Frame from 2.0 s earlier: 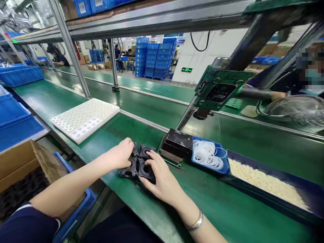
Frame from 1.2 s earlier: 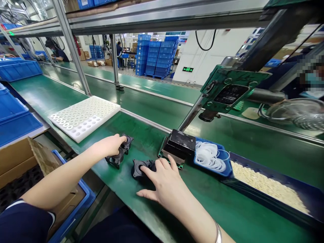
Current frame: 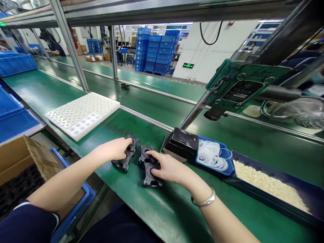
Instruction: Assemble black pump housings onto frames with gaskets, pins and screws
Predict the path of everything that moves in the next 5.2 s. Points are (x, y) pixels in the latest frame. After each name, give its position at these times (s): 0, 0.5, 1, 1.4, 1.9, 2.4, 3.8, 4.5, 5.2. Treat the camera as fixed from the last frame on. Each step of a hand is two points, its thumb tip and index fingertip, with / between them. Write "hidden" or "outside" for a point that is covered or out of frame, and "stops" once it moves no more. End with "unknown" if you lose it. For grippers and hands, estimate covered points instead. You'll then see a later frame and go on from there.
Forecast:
pair of black pump housings: (127, 154) (127, 154) (128, 154) (130, 153) (131, 152) (130, 152) (120, 142) (115, 139) (112, 137)
pair of black pump housings: (150, 166) (144, 163) (144, 163) (146, 162) (147, 160) (146, 159) (134, 149) (126, 144) (123, 142)
left hand: (122, 155)/(132, 145) (123, 155)/(133, 146) (125, 155)/(133, 146) (128, 154)/(135, 145) (127, 153)/(136, 143) (127, 153)/(136, 143) (117, 143)/(127, 134) (110, 141)/(121, 131) (107, 138)/(119, 130)
right hand: (155, 170)/(145, 153) (146, 165)/(144, 150) (147, 164)/(145, 150) (149, 161)/(147, 148) (150, 160)/(148, 145) (146, 179)/(148, 169) (128, 165)/(131, 156) (120, 157)/(124, 150) (117, 154)/(120, 148)

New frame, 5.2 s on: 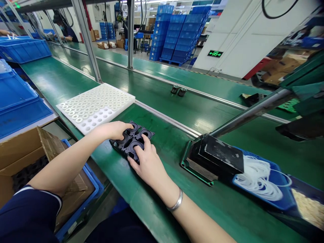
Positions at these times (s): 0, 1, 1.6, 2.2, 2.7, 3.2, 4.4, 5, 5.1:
pair of black pump housings: hidden hidden hidden hidden (32, 174) (112, 189) (184, 198) (158, 158) (158, 158)
left hand: (120, 137)/(134, 128) (114, 132)/(122, 121) (51, 163)/(49, 163) unknown
right hand: (131, 158)/(135, 151) (131, 167)/(134, 153) (114, 205)/(112, 198) (114, 208)/(112, 200) (115, 205)/(111, 200) (135, 217)/(131, 202) (200, 202)/(195, 205) (180, 180)/(177, 179) (179, 181)/(176, 181)

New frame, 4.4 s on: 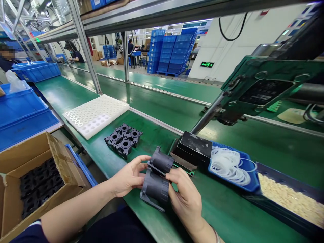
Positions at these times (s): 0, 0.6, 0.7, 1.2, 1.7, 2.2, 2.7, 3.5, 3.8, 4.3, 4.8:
pair of black pump housings: (158, 178) (145, 153) (145, 153) (142, 147) (141, 145) (142, 144) (145, 145) (142, 148) (141, 147) (139, 148) (132, 149)
left hand: (151, 184)/(152, 159) (141, 153)/(151, 145) (142, 153)/(150, 145) (139, 148)/(147, 140) (136, 146)/(146, 138) (138, 146)/(147, 138) (138, 159)/(145, 135) (131, 164)/(142, 146) (124, 161)/(136, 136) unknown
right hand: (169, 179)/(163, 179) (162, 170)/(159, 169) (161, 171)/(158, 170) (160, 171)/(158, 170) (159, 171)/(157, 171) (161, 170)/(157, 170) (161, 164)/(161, 151) (142, 158)/(148, 144) (137, 158)/(147, 141) (131, 158)/(142, 142) (122, 159)/(135, 144)

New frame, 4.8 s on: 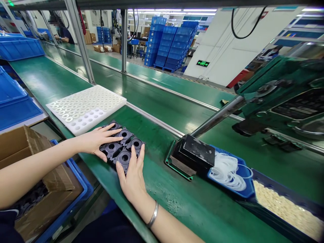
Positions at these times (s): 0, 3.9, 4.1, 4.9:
black pump housing: hidden outside (1, 240) (162, 204)
black pump housing: hidden outside (24, 192) (178, 188)
left hand: (106, 161)/(122, 138) outside/(2, 188) outside/(34, 173) (163, 218)/(175, 181)

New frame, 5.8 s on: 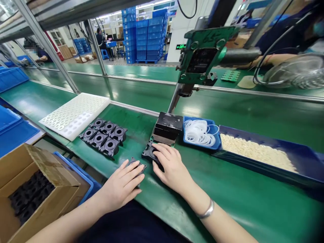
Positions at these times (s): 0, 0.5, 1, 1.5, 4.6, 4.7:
black pump housing: (135, 169) (129, 160) (126, 156) stops
black pump housing: (151, 153) (133, 142) (134, 141) (132, 140) stops
black pump housing: hidden hidden hidden hidden outside (5, 203)
black pump housing: hidden hidden hidden hidden (15, 180) (36, 168)
left hand: (138, 188)/(144, 177) (132, 178)/(138, 167) (128, 174)/(135, 162) (129, 172)/(134, 160) outside/(11, 187) outside/(24, 179)
right hand: (155, 161)/(151, 155) (141, 145)/(132, 142) (133, 147)/(132, 143) (132, 145)/(131, 142) (139, 146)/(138, 146) (139, 150)/(137, 146)

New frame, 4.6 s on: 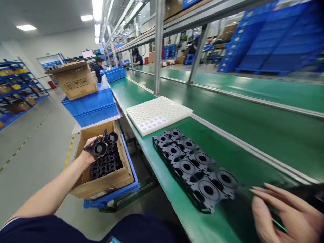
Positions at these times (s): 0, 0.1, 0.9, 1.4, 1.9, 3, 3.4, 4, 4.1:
black pump housing: (98, 148) (110, 154) outside outside (251, 237) (247, 220) (247, 216) stops
black pump housing: (111, 138) (126, 140) outside (292, 228) (265, 206) (273, 204) (272, 200) stops
left hand: (99, 138)/(107, 141) (111, 140)/(118, 143) outside outside (234, 237)/(262, 241) (222, 216)/(241, 197) (221, 226)/(234, 204) (214, 211)/(224, 202) (214, 211)/(225, 203)
right hand: (248, 193)/(246, 193) (257, 204)/(255, 198) outside outside/(298, 217) (274, 216)/(260, 193) (281, 217)/(276, 196) outside/(322, 207) outside outside

